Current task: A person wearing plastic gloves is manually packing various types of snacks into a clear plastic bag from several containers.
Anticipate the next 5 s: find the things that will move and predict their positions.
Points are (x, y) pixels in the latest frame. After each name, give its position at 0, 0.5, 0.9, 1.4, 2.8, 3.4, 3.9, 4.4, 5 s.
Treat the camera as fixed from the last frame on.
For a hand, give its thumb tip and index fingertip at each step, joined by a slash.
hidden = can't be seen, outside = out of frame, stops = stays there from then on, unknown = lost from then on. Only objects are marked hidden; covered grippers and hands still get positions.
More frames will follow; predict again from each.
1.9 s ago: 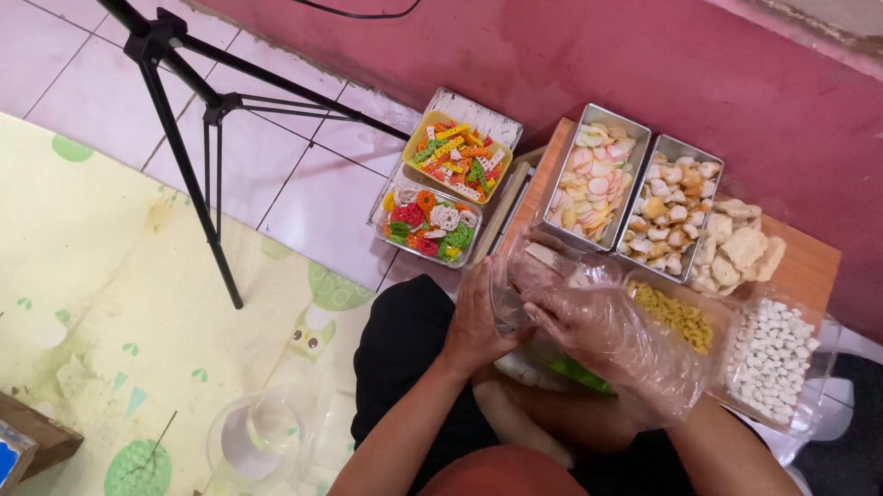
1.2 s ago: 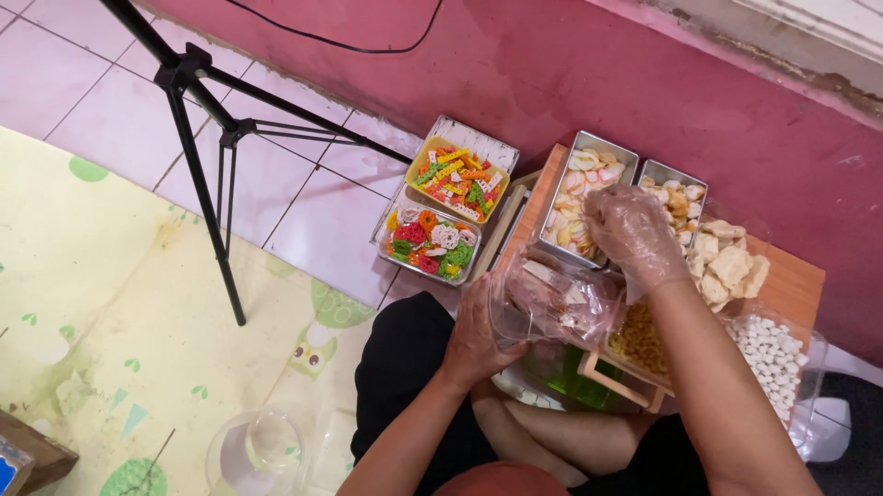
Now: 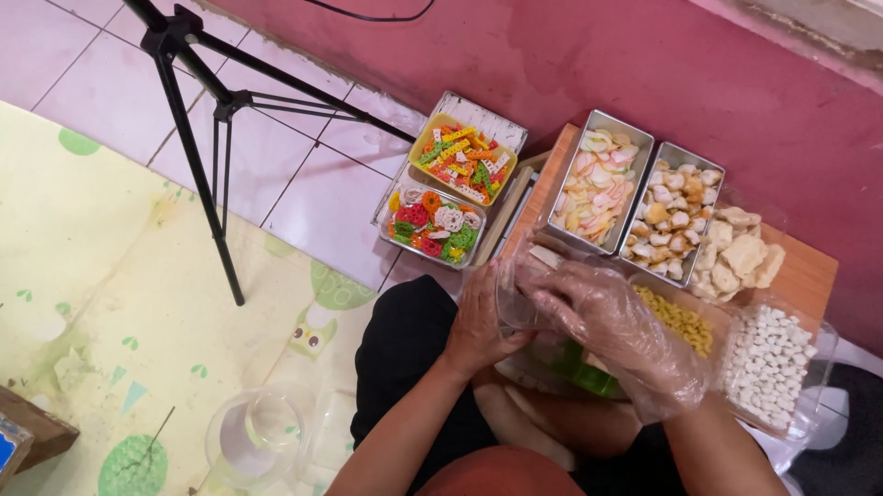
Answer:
right hand: (530, 296)/(530, 287) (593, 226)/(598, 213) (580, 209)/(583, 201) (579, 197)/(583, 191) (538, 288)/(529, 282) (583, 203)/(593, 202) (587, 197)/(594, 195) (590, 224)/(597, 197) (564, 256)/(566, 248)

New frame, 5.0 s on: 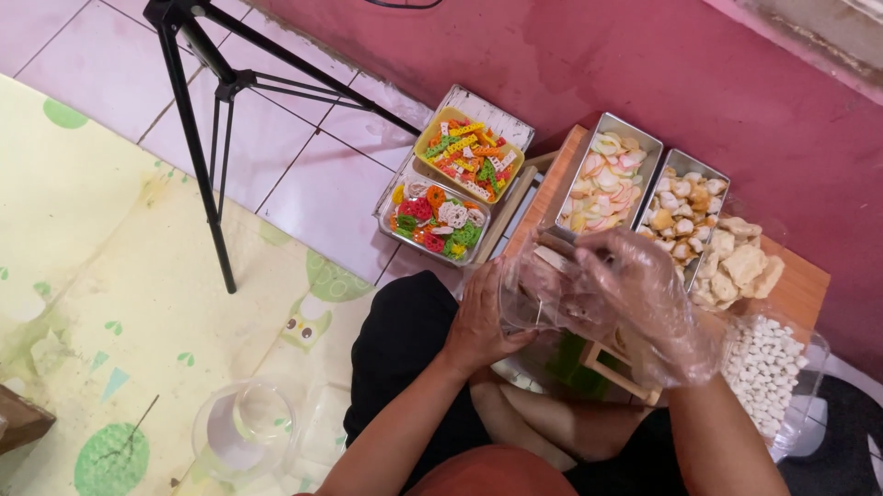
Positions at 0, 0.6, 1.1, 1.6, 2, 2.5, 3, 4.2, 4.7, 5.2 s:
clear plastic cup: (523, 296) (524, 298) (524, 299) (526, 299) (523, 296) (523, 305) (470, 299) (558, 371) stops
left hand: (539, 329)/(501, 260) (540, 330)/(500, 262) (539, 329)/(500, 263) (542, 332)/(501, 264) (539, 329)/(499, 261) (542, 331)/(502, 268) (505, 328)/(456, 260) (555, 415)/(548, 331) (561, 410)/(547, 326) (559, 407)/(547, 324)
right hand: (573, 259)/(574, 252) (579, 194)/(586, 190) (570, 214)/(568, 201) (571, 213)/(574, 204) (587, 214)/(592, 210) (542, 304)/(544, 287) (608, 375)/(600, 362) (706, 324)/(709, 311) (670, 239)/(692, 210) (670, 212)/(680, 204)

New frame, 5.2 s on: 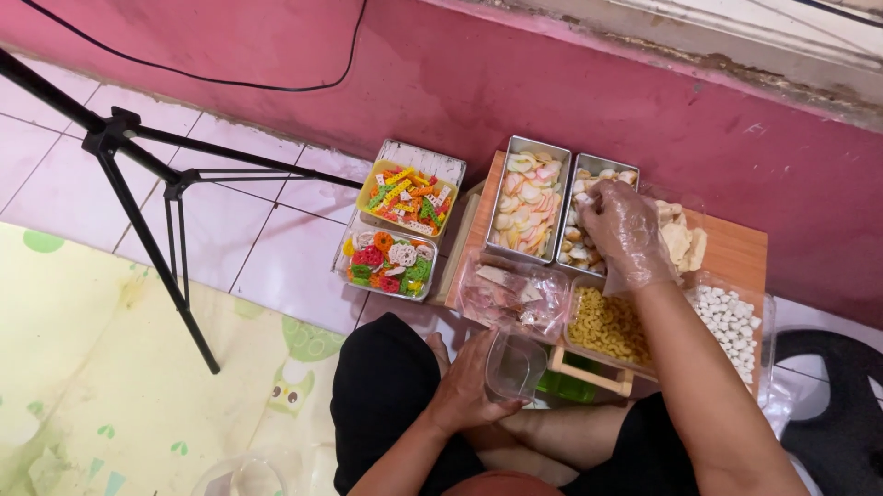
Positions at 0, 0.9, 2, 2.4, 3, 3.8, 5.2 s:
right hand: (585, 206)/(593, 197) (563, 308)/(563, 294) (557, 285)/(565, 262) (564, 306)/(567, 294) (597, 222)/(606, 214) (595, 227)/(605, 209) (638, 317)/(641, 315)

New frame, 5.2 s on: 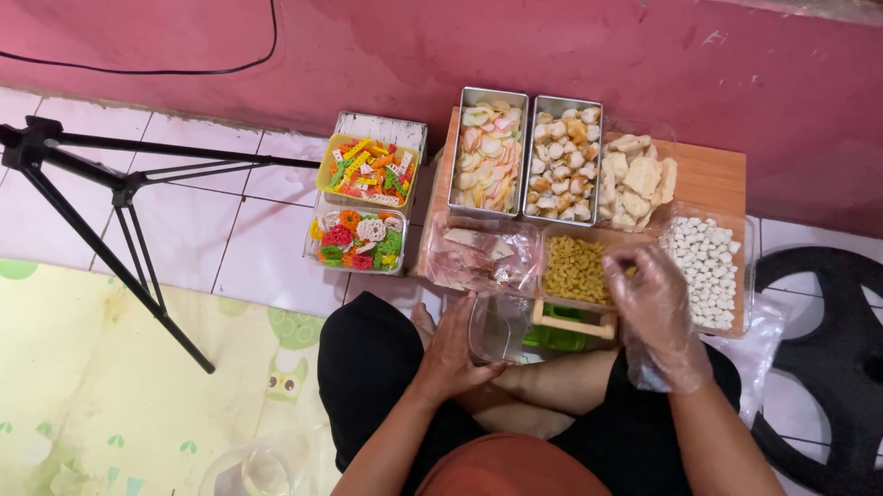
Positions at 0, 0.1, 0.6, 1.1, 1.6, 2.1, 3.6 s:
flat beige cracker: (665, 176) (665, 176) (665, 166) (662, 158) (664, 172) (495, 329) hidden
left hand: (510, 365)/(473, 296) (507, 365)/(472, 293) (505, 363)/(472, 295) (506, 364)/(469, 293) (503, 364)/(471, 292) (502, 362)/(473, 294) (457, 318)/(438, 285)
right hand: (609, 264)/(611, 261) (640, 233)/(643, 229) (668, 179)/(679, 157) (670, 171)/(680, 151) (676, 186)/(687, 170) (511, 340)/(507, 315) (485, 368)/(481, 355)

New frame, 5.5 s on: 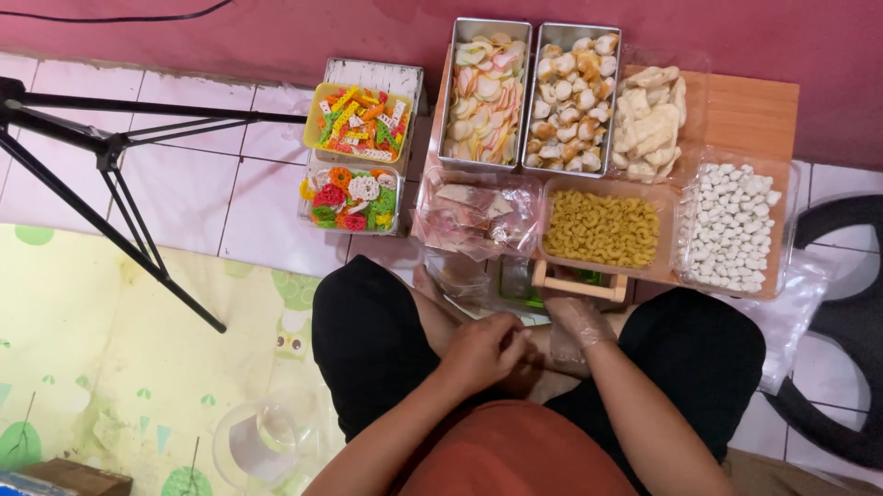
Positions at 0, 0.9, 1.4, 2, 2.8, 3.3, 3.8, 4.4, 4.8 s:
small clear plastic bag: hidden hidden (530, 298) (533, 304) (531, 308) (535, 304) (539, 306) stops
left hand: (526, 337)/(519, 333) (528, 312)/(520, 296) (525, 306)/(518, 302) (528, 310)/(525, 298) (528, 311)/(525, 300) (529, 309)/(522, 298) (528, 297)/(521, 288) (532, 306)/(530, 296) (541, 309)/(533, 305)
right hand: (588, 294)/(566, 260) (561, 256)/(555, 241) (560, 258)/(562, 253) (561, 264)/(564, 262) (536, 254)/(524, 252) (575, 267)/(567, 242) (555, 271)/(552, 256) (554, 312)/(550, 301) (543, 313)/(543, 301)

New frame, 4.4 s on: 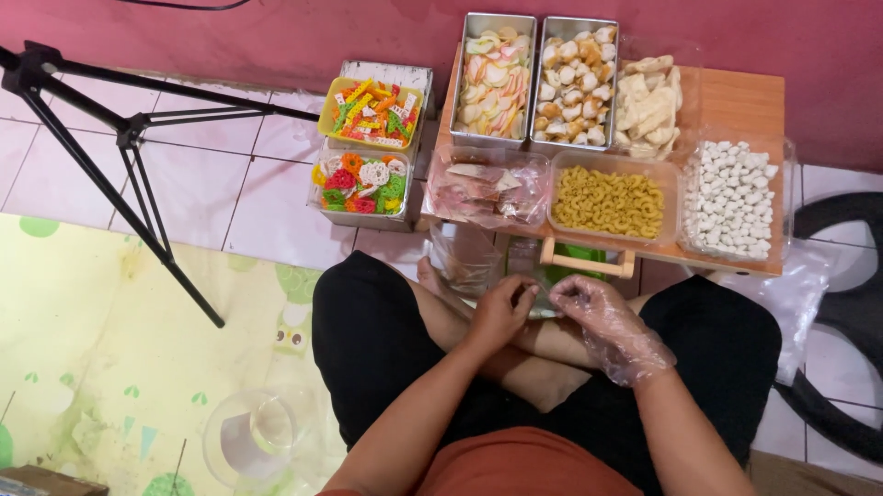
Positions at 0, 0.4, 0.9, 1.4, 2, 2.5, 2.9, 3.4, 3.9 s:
left hand: (535, 293)/(533, 285) (544, 297)/(536, 295) (531, 286)/(527, 281) (534, 287)/(529, 283) (536, 286)/(535, 286) (541, 298)/(539, 293) (537, 297)/(535, 294) (532, 297)/(525, 298) (529, 292)/(523, 299)
right hand: (557, 302)/(553, 291) (546, 302)/(546, 290) (537, 296)/(538, 287) (529, 301)/(532, 282) (545, 292)/(546, 270) (538, 283)/(541, 275) (536, 294)/(537, 284) (545, 299)/(545, 289) (545, 307)/(538, 294)

